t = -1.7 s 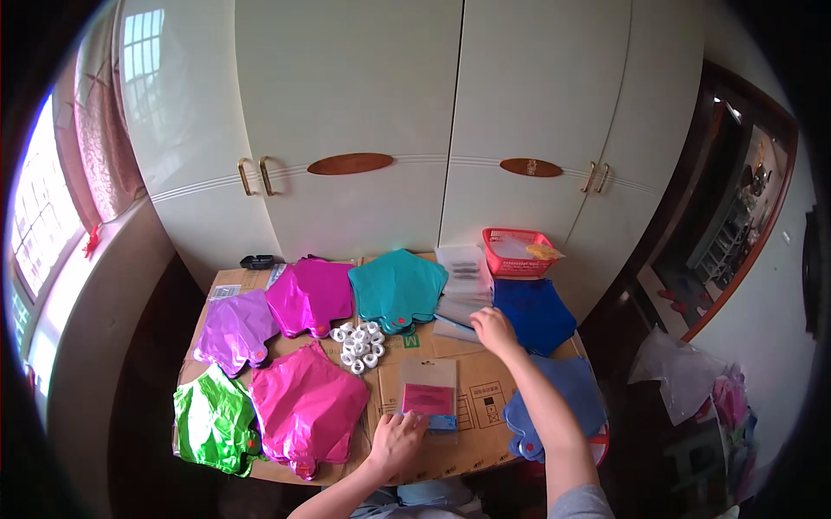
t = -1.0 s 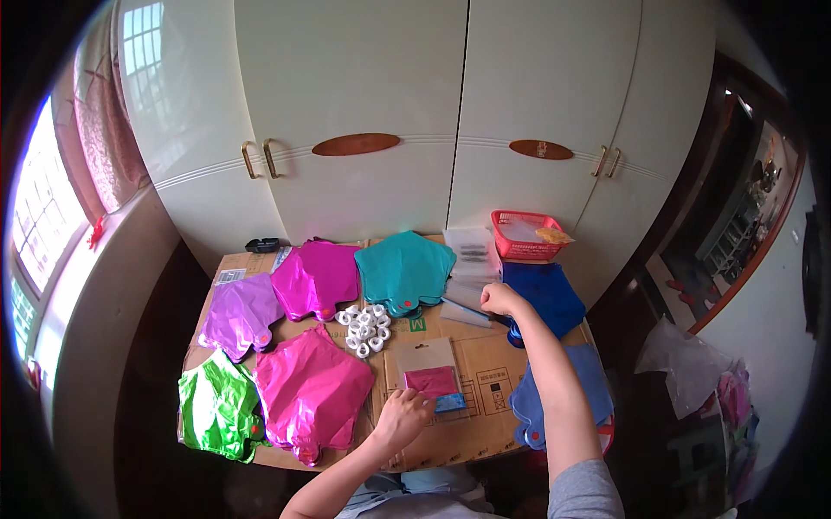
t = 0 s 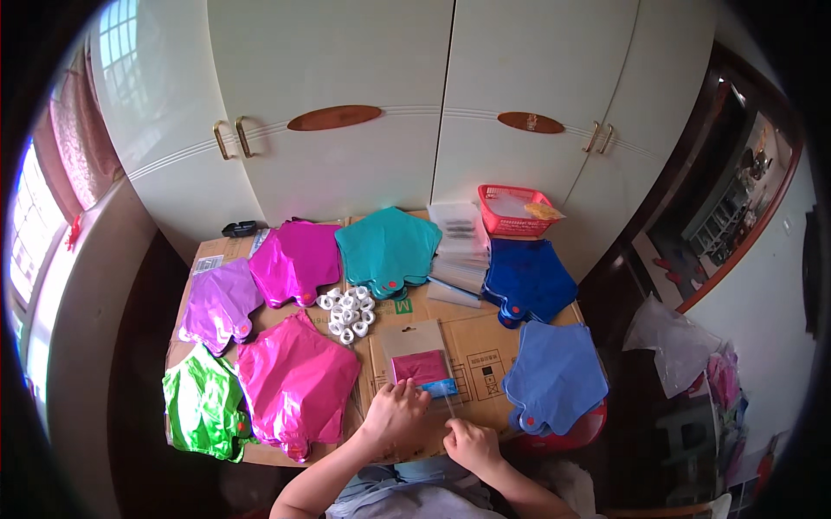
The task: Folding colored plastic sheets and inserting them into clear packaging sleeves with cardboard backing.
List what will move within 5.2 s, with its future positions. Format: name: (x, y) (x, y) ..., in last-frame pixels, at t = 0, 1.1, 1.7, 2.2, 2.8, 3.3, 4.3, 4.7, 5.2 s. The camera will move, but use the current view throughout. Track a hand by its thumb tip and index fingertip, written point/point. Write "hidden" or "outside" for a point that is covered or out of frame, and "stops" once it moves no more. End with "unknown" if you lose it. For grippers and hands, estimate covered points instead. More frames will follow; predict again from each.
thin clear plastic straw: (449, 404) (447, 366) hidden hidden hidden hidden hidden hidden hidden
left hand: (418, 403)/(416, 395) (421, 401)/(427, 378) (447, 415)/(446, 407) (446, 412)/(445, 407) (352, 411)/(345, 402) (384, 434)/(389, 421) (392, 401)/(385, 399) (387, 394)/(374, 390) (390, 391)/(386, 386)
right hand: (451, 432)/(451, 426) (452, 400)/(452, 389) (466, 393)/(448, 388) (463, 398)/(448, 390) (451, 412)/(446, 394) (454, 403)/(449, 396) (446, 399)/(453, 395) (442, 391)/(451, 380) (445, 390)/(441, 389)

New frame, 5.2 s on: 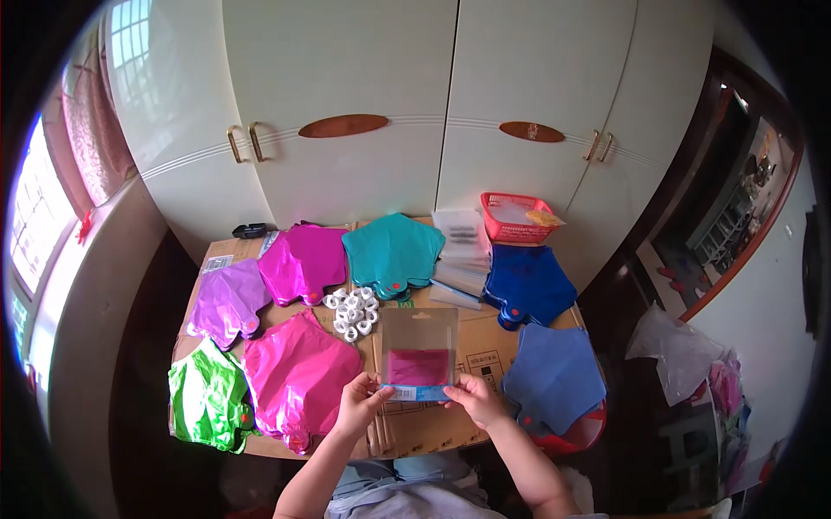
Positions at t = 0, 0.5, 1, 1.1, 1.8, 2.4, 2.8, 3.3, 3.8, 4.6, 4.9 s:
clear package with cardboard backing and folded pink foil: (418, 357) (412, 372) (417, 391) (415, 393) (427, 406) (414, 395) (416, 397) (641, 352) hidden hidden hidden
left hand: (391, 388)/(387, 383) (384, 388)/(385, 390) (389, 381)/(397, 384) (387, 380)/(399, 380) (406, 400)/(404, 403) (389, 391)/(397, 387) (384, 392)/(399, 389) (369, 388)/(385, 394) (358, 413)/(373, 406) (279, 500)/(281, 499) (281, 511)/(284, 510)
right hand: (445, 388)/(440, 387) (441, 410)/(444, 412) (439, 391)/(431, 389) (442, 390)/(435, 389) (457, 374)/(458, 354) (438, 397)/(427, 396) (441, 391)/(427, 385) (656, 367)/(659, 362) (576, 402)/(580, 396) (425, 400)/(418, 392) (293, 438)/(284, 418)

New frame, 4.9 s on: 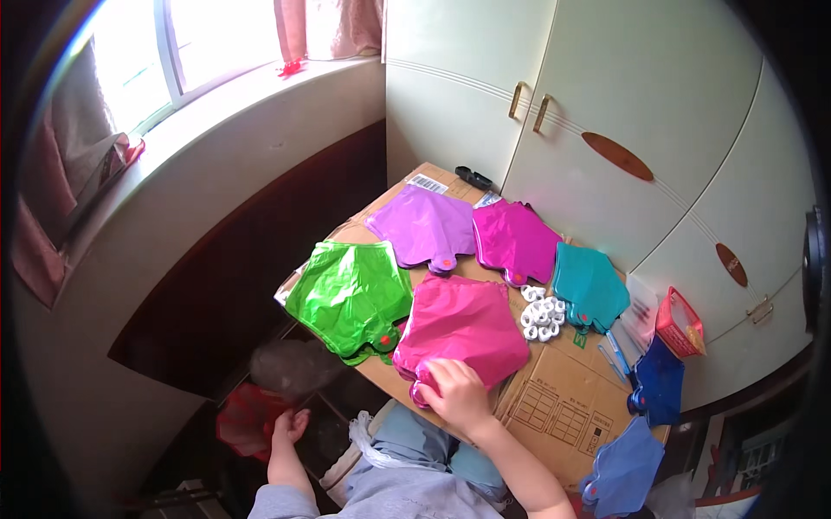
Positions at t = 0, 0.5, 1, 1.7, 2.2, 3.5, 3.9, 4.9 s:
pink star-shaped foil sheet: (462, 327) (465, 330) (471, 329) (472, 328) (475, 331) (559, 311) (616, 382) (613, 436)
left hand: (301, 415)/(304, 416) (286, 380)/(285, 377) (400, 351)/(405, 341) (406, 360)/(408, 353) (416, 360)/(417, 346) (429, 369)/(452, 319) (427, 367)/(447, 318) (526, 454)/(560, 418)
right hand: (422, 387)/(429, 365) (418, 356)/(420, 356) (417, 353)/(423, 355) (419, 353)/(423, 352) (464, 343)/(458, 329) (612, 304)/(608, 300) (621, 419)/(625, 410) (600, 466)/(607, 460)

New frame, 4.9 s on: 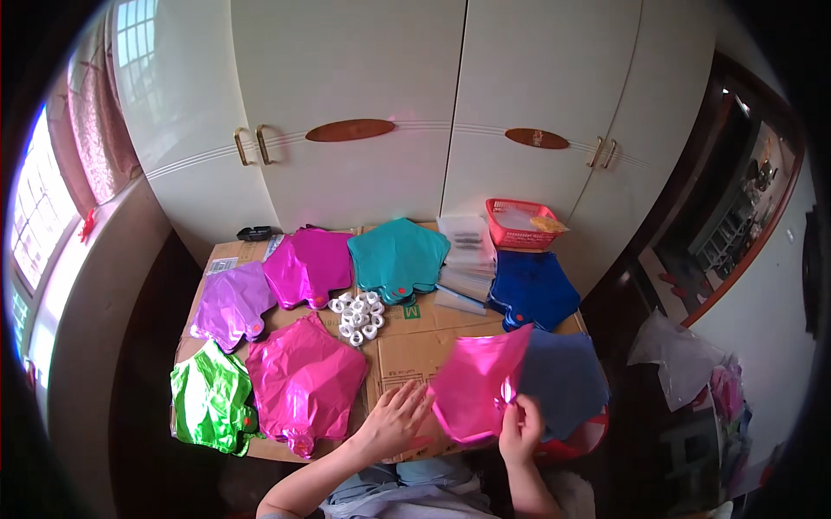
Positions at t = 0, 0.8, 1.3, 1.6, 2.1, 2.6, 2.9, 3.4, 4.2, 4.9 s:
pink star-shaped foil sheet: (479, 384) (449, 374) (438, 377) stops
light blue star-shaped foil sheet: (562, 380) (562, 380) (562, 380) (562, 380) (564, 375) (629, 389) (685, 296) (534, 283) (527, 281) (599, 197)
dark blue star-shaped foil sheet: (534, 288) (534, 288) (534, 288) (534, 288) (534, 288) (534, 288) (534, 288) (534, 288) (562, 295) (606, 202)
left hand: (430, 438)/(432, 392) (425, 418)/(433, 386) (406, 407)/(429, 373) (478, 319)/(478, 302) (516, 394)/(527, 381) (518, 413)/(537, 378) (522, 407)/(536, 376) (494, 323)/(495, 309) (489, 304)/(491, 292) (496, 312)/(497, 296)
right hand: (508, 406)/(509, 398) (436, 448)/(434, 433) (514, 402)/(524, 396) (522, 396)/(525, 396) (536, 387)/(539, 391) (671, 392)/(670, 391) (654, 306)/(655, 299) (506, 300)/(507, 301) (499, 293)/(503, 295) (562, 191)/(565, 181)

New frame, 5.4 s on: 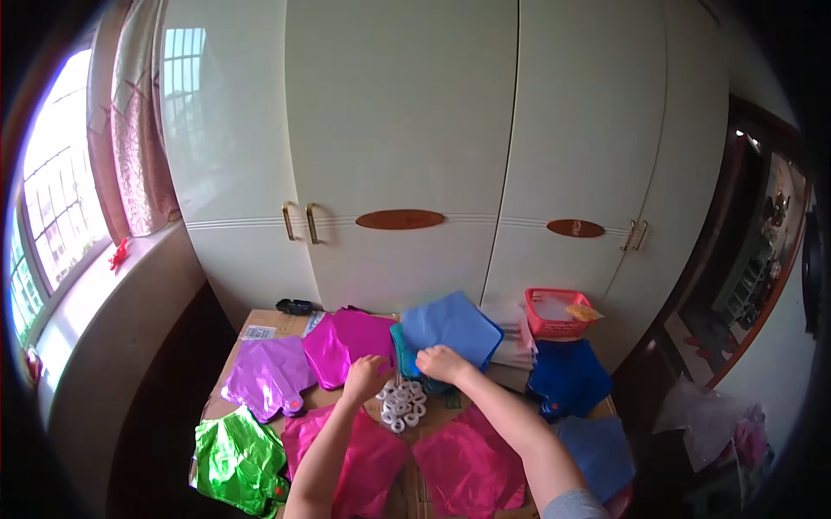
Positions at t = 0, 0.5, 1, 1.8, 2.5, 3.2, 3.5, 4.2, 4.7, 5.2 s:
light blue star-shaped foil sheet: (449, 331) (436, 339) (426, 318) (348, 343) (351, 344) (355, 343) (359, 341) (340, 311) (322, 280) (263, 372)
dark blue star-shaped foil sheet: (484, 348) hidden hidden (386, 354) (389, 352) hidden hidden hidden hidden hidden
teal star-shaped foil sheet: (405, 350) (421, 340) (437, 329) hidden hidden hidden hidden (418, 240) hidden hidden
magenta star-shaped foil sheet: (348, 344) (348, 344) (348, 344) (348, 344) (348, 344) (335, 361) (336, 355) (406, 276) (318, 281) hidden
left hand: (392, 370)/(386, 361) (407, 374)/(407, 365) (397, 372)/(395, 363) (323, 398)/(323, 390) (331, 387)/(332, 375) (340, 385)/(338, 381) (343, 381)/(340, 371) (361, 389)/(356, 360) (297, 383)/(287, 364) (255, 425)/(245, 407)
right hand: (423, 364)/(427, 365) (422, 371)/(425, 368) (450, 335)/(452, 339) (340, 386)/(343, 383) (340, 375)/(344, 370) (343, 367)/(347, 366) (345, 362)/(346, 363) (436, 259)/(437, 264) (307, 320)/(300, 319) (276, 416)/(279, 412)

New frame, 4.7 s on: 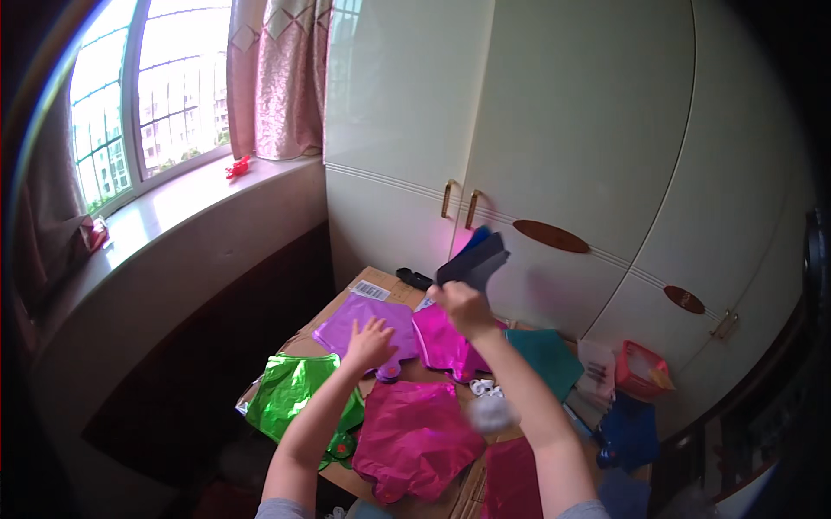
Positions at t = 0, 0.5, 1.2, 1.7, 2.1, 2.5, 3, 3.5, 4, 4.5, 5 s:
light blue star-shaped foil sheet: (478, 265) (368, 328) (375, 326) (421, 256) (317, 393) (308, 400) (307, 397) (374, 432) (455, 461) (534, 478) (528, 475)
magenta star-shaped foil sheet: (465, 263) hidden hidden hidden hidden (328, 414) hidden hidden hidden hidden hidden
lavender star-shaped foil sheet: (365, 327) (365, 327) (332, 332) (414, 266) (266, 391) hidden hidden hidden hidden hidden hidden
green star-shaped foil sheet: (299, 397) (299, 397) (299, 397) (299, 397) (299, 397) (299, 397) (291, 438) (328, 346) (581, 359) (527, 418) (491, 450)
left hand: (396, 349)/(392, 328) (333, 374)/(329, 353) (354, 365)/(349, 348) (348, 361)/(338, 339) (279, 417)/(278, 389) (268, 413)/(267, 397) (293, 449)/(291, 443) (303, 442)/(286, 405) (375, 451)/(363, 414) (504, 498)/(507, 494) (493, 485)/(494, 481)
right hand: (444, 296)/(438, 293) (360, 373)/(363, 370) (366, 352)/(371, 346) (404, 301)/(398, 295) (316, 446)/(321, 445) (313, 448)/(313, 447) (312, 441)/(311, 434) (361, 371)/(359, 368) (580, 414)/(584, 406) outside (559, 470)/(575, 450)

